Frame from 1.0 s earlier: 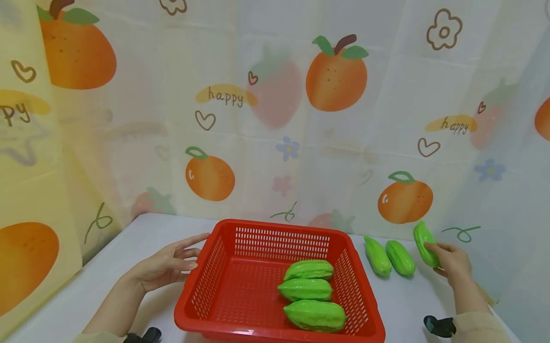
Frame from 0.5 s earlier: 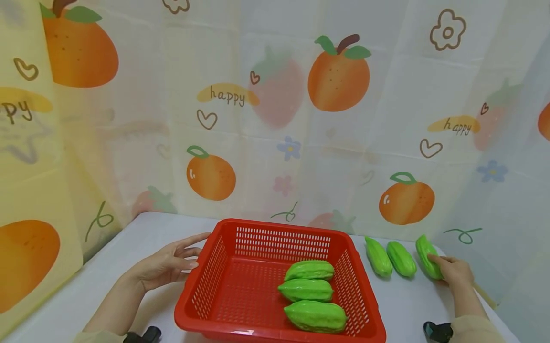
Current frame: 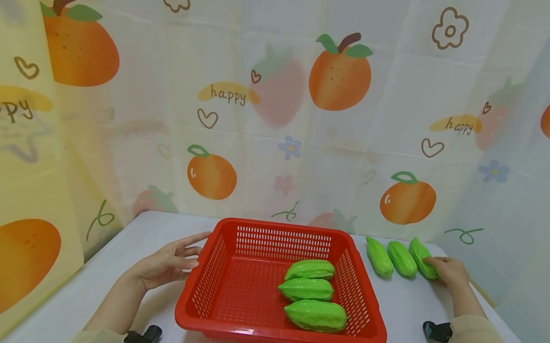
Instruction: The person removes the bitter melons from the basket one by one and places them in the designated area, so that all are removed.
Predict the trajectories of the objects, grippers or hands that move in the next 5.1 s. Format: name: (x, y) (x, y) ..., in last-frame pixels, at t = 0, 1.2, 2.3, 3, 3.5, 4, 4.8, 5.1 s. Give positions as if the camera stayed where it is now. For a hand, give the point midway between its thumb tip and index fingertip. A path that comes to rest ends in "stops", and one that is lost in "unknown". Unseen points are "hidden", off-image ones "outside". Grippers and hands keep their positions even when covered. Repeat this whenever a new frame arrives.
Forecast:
right hand: (423, 258) (430, 255) (409, 210) (354, 190) (327, 186) (308, 200) (293, 242) (294, 251)

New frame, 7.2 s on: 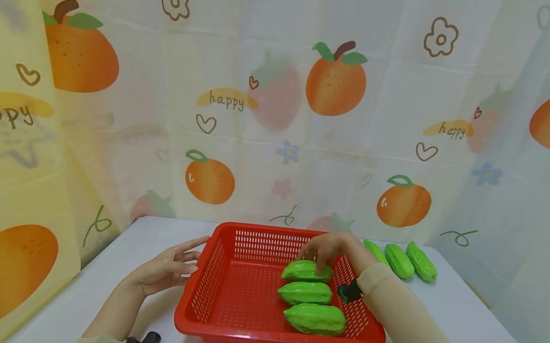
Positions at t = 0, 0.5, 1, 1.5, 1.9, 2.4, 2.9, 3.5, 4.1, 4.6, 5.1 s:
green bitter melon: (307, 271) (301, 267) (300, 251) (310, 242) (324, 237) (345, 238) (367, 246) (384, 271) (398, 294) (404, 305) (402, 306)
right hand: (300, 268) (295, 264) (294, 246) (305, 233) (318, 227) (340, 227) (360, 232) (377, 256) (389, 277) (394, 288) (393, 290)

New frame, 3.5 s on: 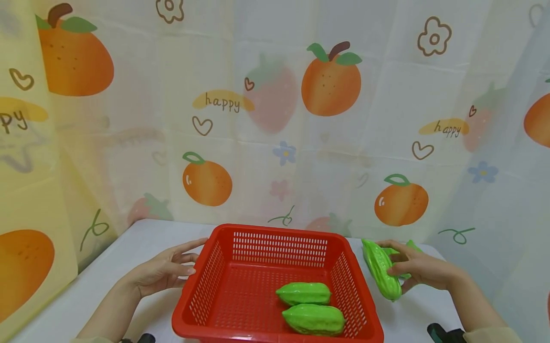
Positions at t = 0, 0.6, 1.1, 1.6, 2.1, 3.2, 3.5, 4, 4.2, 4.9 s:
green bitter melon: (382, 271) (396, 293) (402, 304) (400, 305) (400, 306) (391, 308) stops
right hand: (375, 255) (387, 276) (392, 287) (391, 289) (392, 291) (392, 287) (387, 273) (372, 248) (365, 243) (340, 229)

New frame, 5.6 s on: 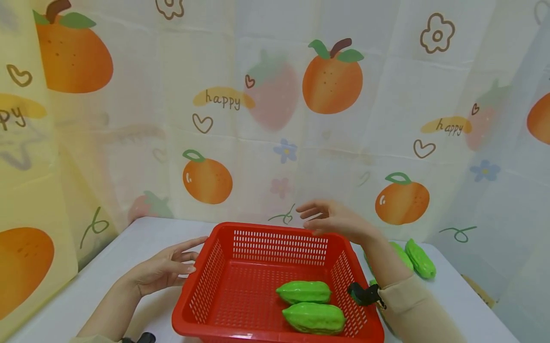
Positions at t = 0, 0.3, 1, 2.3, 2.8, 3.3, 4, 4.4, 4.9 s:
green bitter melon: (303, 292) (303, 292) (303, 292) (303, 292) (304, 291) (302, 290) (291, 270) (291, 252) (296, 237)
right hand: (295, 218) (287, 227) (281, 261) (295, 285) (296, 287) (294, 285) (284, 264) (284, 246) (289, 230)

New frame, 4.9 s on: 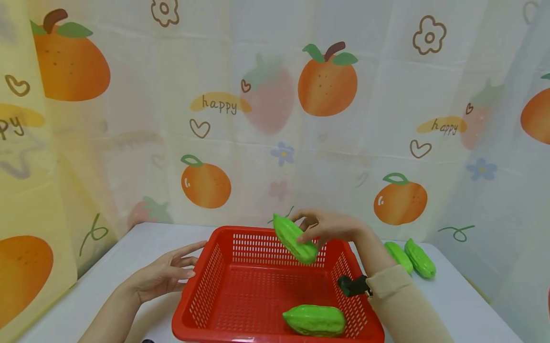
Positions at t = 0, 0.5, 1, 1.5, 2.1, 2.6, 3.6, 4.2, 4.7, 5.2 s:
green bitter melon: (295, 239) (310, 232) (334, 233) (360, 240) (389, 253) (406, 268) hidden (420, 305) stops
right hand: (287, 233) (303, 224) (328, 225) (355, 230) (385, 239) (402, 255) unknown

